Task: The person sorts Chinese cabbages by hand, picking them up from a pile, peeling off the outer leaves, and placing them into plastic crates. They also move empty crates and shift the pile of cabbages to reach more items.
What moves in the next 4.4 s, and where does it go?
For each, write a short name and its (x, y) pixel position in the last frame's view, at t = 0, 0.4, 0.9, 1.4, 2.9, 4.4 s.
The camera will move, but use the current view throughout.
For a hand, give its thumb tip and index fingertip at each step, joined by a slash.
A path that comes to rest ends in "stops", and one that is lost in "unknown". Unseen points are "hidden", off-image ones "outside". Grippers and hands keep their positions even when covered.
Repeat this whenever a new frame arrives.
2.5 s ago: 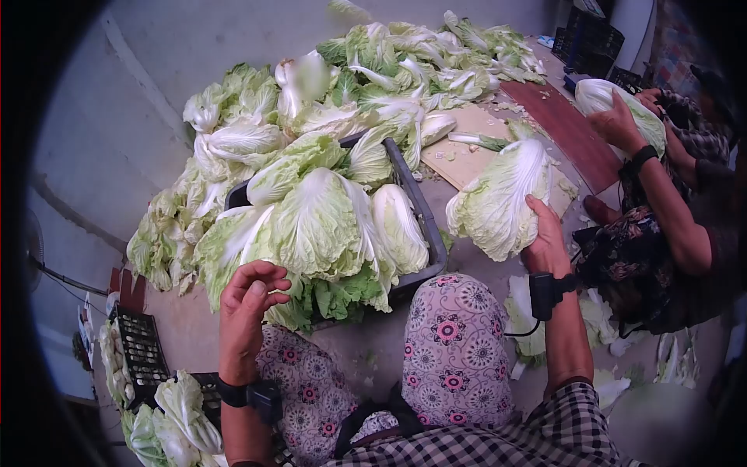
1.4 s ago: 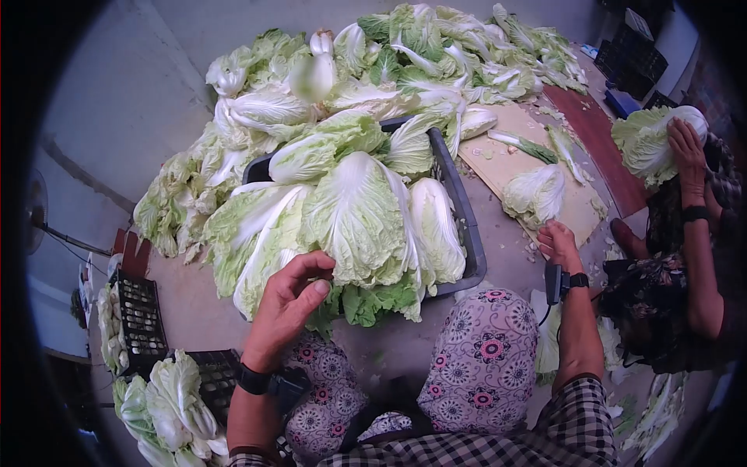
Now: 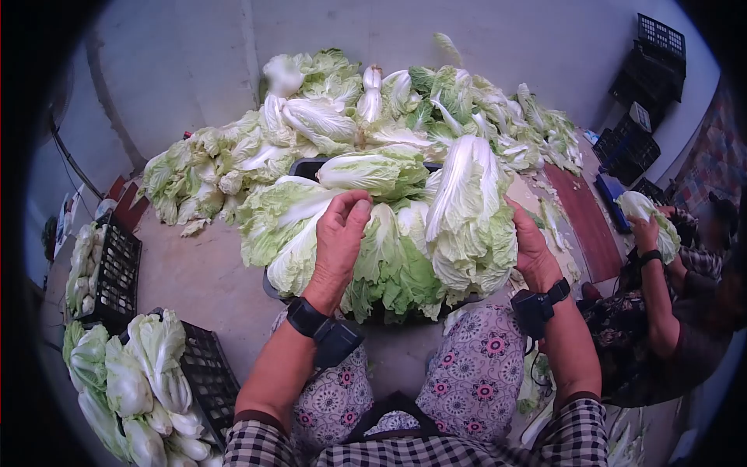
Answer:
ruffled Chinese cabbage: (470, 216) (415, 278) (390, 301) (374, 315) (541, 298) (616, 239)
left hand: (364, 201)/(368, 196) (399, 250)/(399, 221) (353, 254)/(374, 242) (335, 255)/(364, 245) (351, 266)/(345, 244) (277, 438)/(282, 436)
right hand: (499, 198)/(474, 194) (448, 233)/(422, 232) (438, 245)/(417, 234) (416, 313)/(411, 249) (550, 302)/(552, 296) (503, 393)/(499, 388)

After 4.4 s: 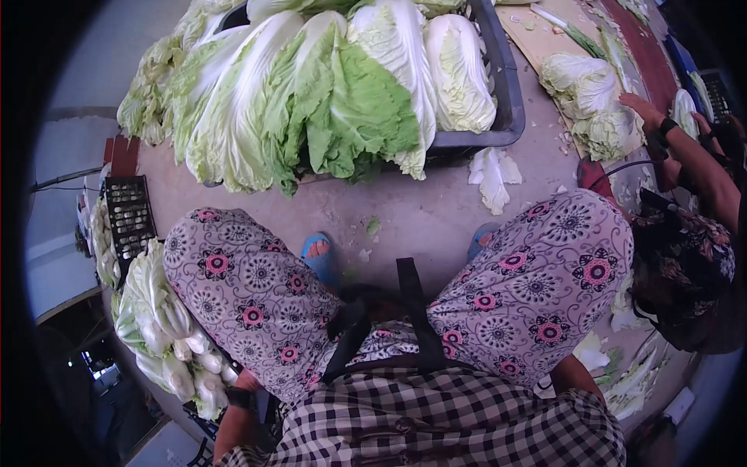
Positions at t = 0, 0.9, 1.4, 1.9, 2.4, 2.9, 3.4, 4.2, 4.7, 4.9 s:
long Chinese cabbage: (239, 105) (239, 105) (239, 105) (239, 105) (239, 105) (278, 92) (252, 75) (239, 102) (269, 127) (264, 119)
left hand: (269, 340)/(279, 333) (285, 369)/(294, 366) (285, 358)/(294, 351) (223, 337)/(230, 324) (178, 158)/(172, 135) (224, 78)/(219, 74) (200, 83)/(191, 63) (120, 442)/(78, 157) (179, 242)/(182, 153) (183, 195)/(179, 146)
right hand: (538, 286)/(535, 274) (525, 313)/(523, 301) (530, 302)/(525, 286) (725, 149)/(686, 85) outside (330, 37)/(339, 28) (332, 36)/(346, 9) unknown

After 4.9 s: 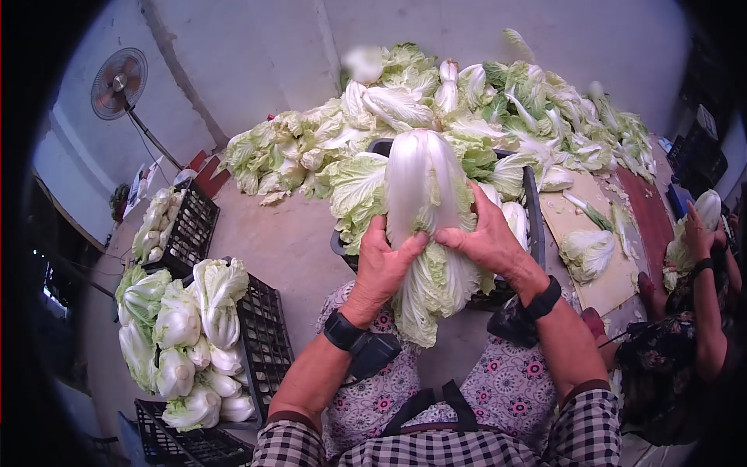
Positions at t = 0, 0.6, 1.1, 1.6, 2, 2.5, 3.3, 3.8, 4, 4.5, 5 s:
long Chinese cabbage: (428, 230) (434, 229) (442, 212) (422, 203) (428, 203) (432, 199) (610, 215) (580, 262) (571, 263) (591, 249) (587, 248)
left hand: (425, 236)/(405, 215) (424, 232)/(409, 215) (402, 221)/(392, 186) (412, 227)/(407, 206) (401, 220)/(397, 203) (395, 229)/(405, 206) (434, 238)/(436, 227) (449, 234)/(449, 227) (452, 233)/(452, 227) (450, 225)/(447, 222) (459, 236)/(458, 230)
right hand: (435, 239)/(458, 178) (442, 233)/(465, 177) (466, 222)/(460, 187) (479, 203)/(460, 186) (451, 259)/(454, 187) (461, 251)/(459, 182) (601, 236)/(601, 217) (578, 277)/(573, 270) (574, 279)/(567, 274) (595, 256)/(594, 256) (598, 252)/(597, 253)

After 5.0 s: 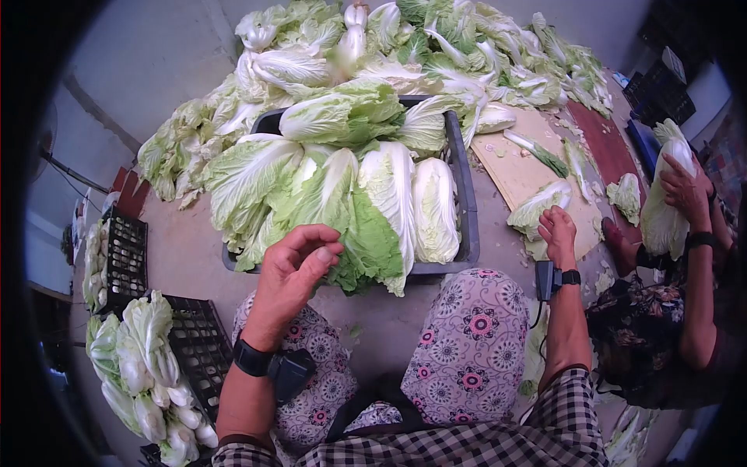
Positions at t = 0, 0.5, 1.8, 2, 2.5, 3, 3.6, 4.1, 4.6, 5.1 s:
slim dark green Chinese cabbage: (344, 219) (348, 227) (292, 248) (277, 226) (272, 215) (286, 244) (340, 187) (540, 202) (522, 258) (512, 250)
left hand: (330, 250)/(335, 235) (327, 202)/(303, 177) (309, 247)/(313, 205) (263, 212)/(295, 194) (250, 199)/(277, 170) (294, 254)/(309, 184) (288, 207)/(303, 177) (300, 206)/(309, 193) unknown
right hand: (553, 208)/(552, 207) (438, 223)/(428, 188) (322, 211)/(339, 144) (342, 219)/(341, 186) (352, 202)/(355, 167) (328, 232)/(328, 189) (355, 214)/(366, 136) (527, 196)/(524, 166) (515, 257)/(510, 253) (507, 251)/(506, 245)

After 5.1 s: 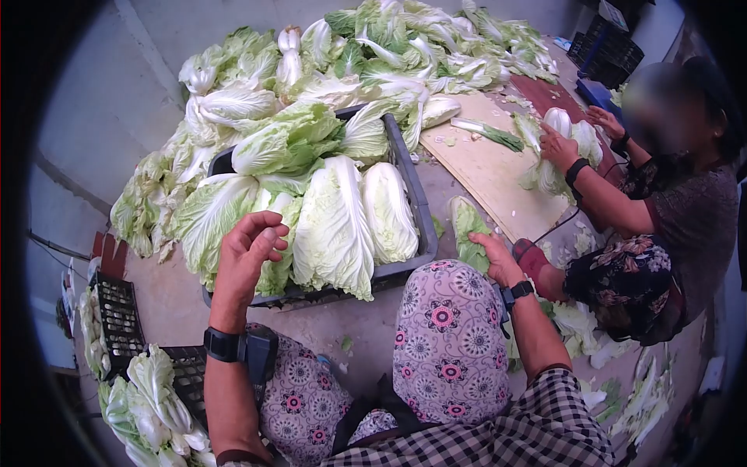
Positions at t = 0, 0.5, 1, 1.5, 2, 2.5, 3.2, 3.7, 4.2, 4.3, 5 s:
slim dark green Chinese cabbage: (470, 233) (478, 189) stops
large white Chinese cabbage: (334, 226) (334, 226) (334, 226) (335, 227) (334, 225) (357, 222) (319, 194) (174, 237) (185, 267) (187, 260) (185, 255)
left hand: (272, 229)/(278, 219) (285, 234)/(279, 220) (333, 208)/(304, 208) (324, 196)/(301, 206) (334, 210)/(319, 206) (368, 210)/(351, 179) (310, 225)/(276, 158) (198, 275)/(183, 209) (194, 299)/(199, 218) (202, 304)/(202, 217) (208, 285)/(236, 222)
right hand: (470, 235)/(468, 230) (494, 161)/(496, 156) (388, 196)/(391, 171) (353, 198)/(361, 197) (337, 202)/(337, 201) (392, 210)/(385, 213) (372, 223)/(368, 161) (232, 316)/(274, 113) (224, 301)/(247, 198) (231, 305)/(251, 196) (267, 382)/(280, 177)

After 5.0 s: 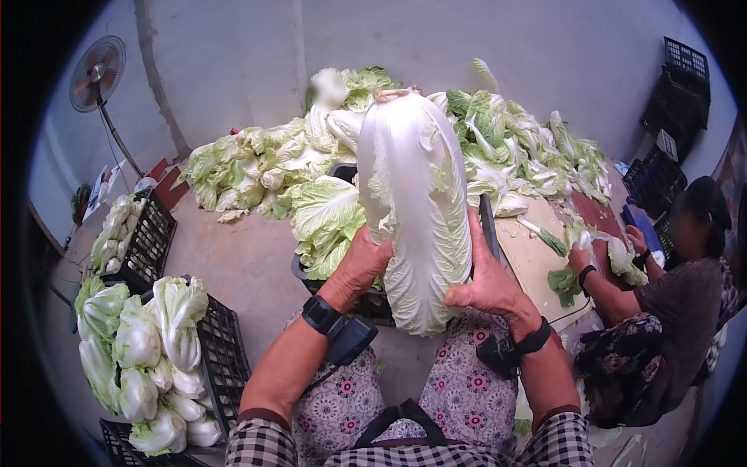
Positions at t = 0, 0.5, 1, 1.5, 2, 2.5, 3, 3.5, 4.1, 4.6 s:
large white Chinese cabbage: (414, 210) (511, 214) (555, 264) (550, 280) (546, 296) (524, 291) hidden hidden hidden hidden
light green Chinese cabbage: (393, 181) (393, 181) (393, 181) (393, 181) (393, 181) (393, 181) (393, 181) (401, 184) (424, 164) (428, 187)
left hand: (405, 238)/(408, 216) (424, 222)/(421, 200) (435, 230)/(430, 221) (436, 231)/(431, 224) (429, 231)/(426, 229) (334, 212)/(329, 198) (327, 248)/(320, 218) (327, 246)/(322, 219) (328, 247)/(321, 220) (394, 217)/(422, 227)
right hand: (443, 302)/(467, 203) (543, 249)/(516, 222) (565, 277)/(560, 268) (552, 282)/(562, 286) (554, 281)/(562, 278) (502, 215)/(510, 196) (408, 202)/(415, 156) (418, 196)/(410, 169) (458, 170)/(449, 147) (479, 198)/(476, 166)

